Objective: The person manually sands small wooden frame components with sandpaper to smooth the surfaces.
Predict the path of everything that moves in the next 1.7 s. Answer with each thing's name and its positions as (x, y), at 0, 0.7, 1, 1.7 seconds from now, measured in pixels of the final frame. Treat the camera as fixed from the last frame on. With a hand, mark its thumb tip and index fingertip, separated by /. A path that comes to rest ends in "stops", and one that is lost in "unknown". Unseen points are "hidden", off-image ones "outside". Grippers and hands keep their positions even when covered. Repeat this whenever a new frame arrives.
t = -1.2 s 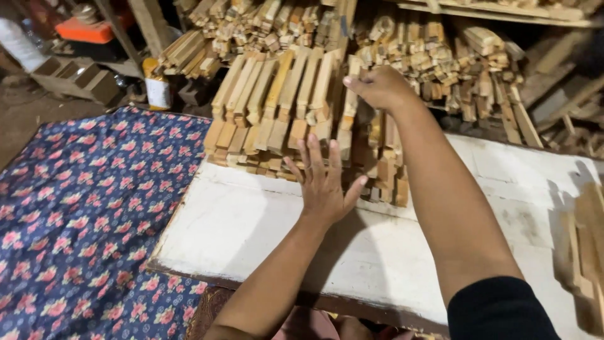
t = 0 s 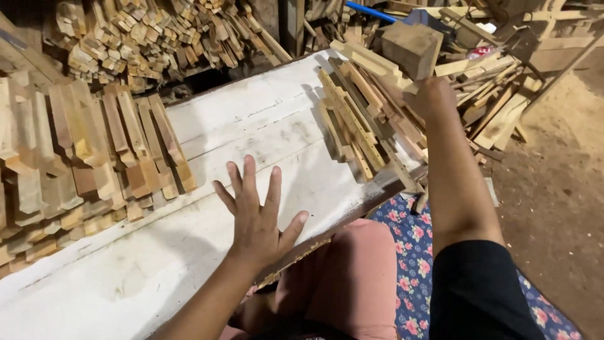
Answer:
pale notched wooden stick: (376, 68) (163, 176) (220, 216) (214, 237)
gray sandpaper piece: hidden (267, 253) (291, 200) hidden
left hand: (305, 211)/(276, 170) (243, 221)/(227, 201) (229, 284)/(228, 256) (207, 314)/(207, 297)
right hand: (407, 99)/(419, 91) (253, 268)/(249, 238) (290, 215)/(292, 197) (188, 315)/(170, 309)

